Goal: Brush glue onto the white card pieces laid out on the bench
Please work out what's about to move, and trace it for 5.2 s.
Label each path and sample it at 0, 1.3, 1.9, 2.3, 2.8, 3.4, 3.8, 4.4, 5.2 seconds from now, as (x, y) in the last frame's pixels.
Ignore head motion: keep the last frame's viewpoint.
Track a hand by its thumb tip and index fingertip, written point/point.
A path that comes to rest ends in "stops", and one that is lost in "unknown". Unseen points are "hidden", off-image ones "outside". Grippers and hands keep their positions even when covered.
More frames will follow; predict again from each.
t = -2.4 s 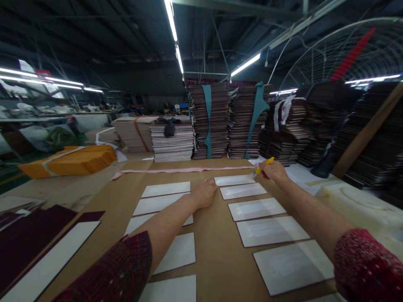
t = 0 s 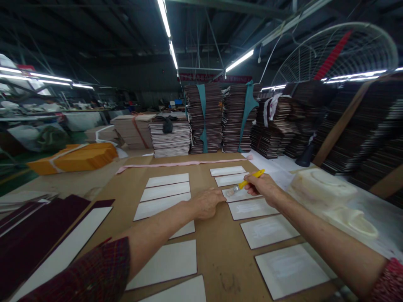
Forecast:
yellow-handled glue brush: (246, 182) (277, 178) (258, 199) (272, 197) (296, 196) (282, 223) (306, 217) (336, 210) (316, 267)
left hand: (214, 205)/(230, 204) (214, 206)/(229, 204) (220, 228)/(239, 224) (220, 229)/(235, 225) (219, 227)/(235, 224) (235, 256)/(251, 253) (233, 253)/(249, 251) (235, 255)/(249, 251) outside
right hand: (245, 177)/(244, 180) (275, 172)/(280, 185) (257, 193)/(256, 196) (270, 192)/(270, 198) (294, 189)/(303, 208) (281, 215)/(280, 219) (304, 212)/(304, 223) (331, 205)/(333, 219) (312, 254)/(313, 262)

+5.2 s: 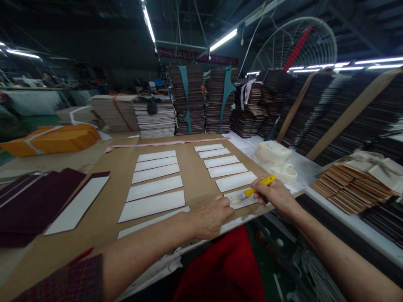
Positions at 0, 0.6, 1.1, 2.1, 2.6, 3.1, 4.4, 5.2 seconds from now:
yellow-handled glue brush: (254, 190) (281, 182) (251, 190) (283, 181) (279, 175) hidden (154, 200) (192, 181)
left hand: (222, 221)/(230, 221) (220, 222)/(231, 221) (220, 223)/(231, 221) (219, 222)/(231, 221) (218, 226)/(229, 221) (100, 207)/(114, 202) (111, 236)/(121, 236) (110, 236)/(119, 236)
right hand: (252, 183)/(253, 189) (280, 177)/(284, 191) (251, 184)/(251, 191) (281, 176)/(285, 188) (274, 171)/(276, 181) unknown

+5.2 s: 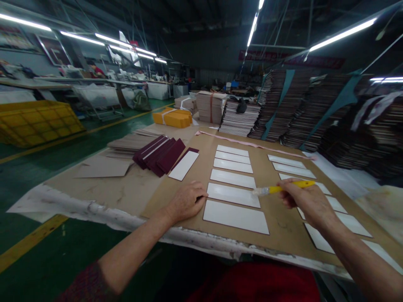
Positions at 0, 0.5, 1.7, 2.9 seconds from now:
yellow-handled glue brush: (282, 188) (244, 201) (293, 211) (297, 221)
left hand: (204, 196)/(208, 199) (202, 218)/(207, 220) stops
right hand: (277, 183)/(276, 186) (242, 194)/(241, 198) (286, 204)/(285, 209) (290, 213)/(292, 221)

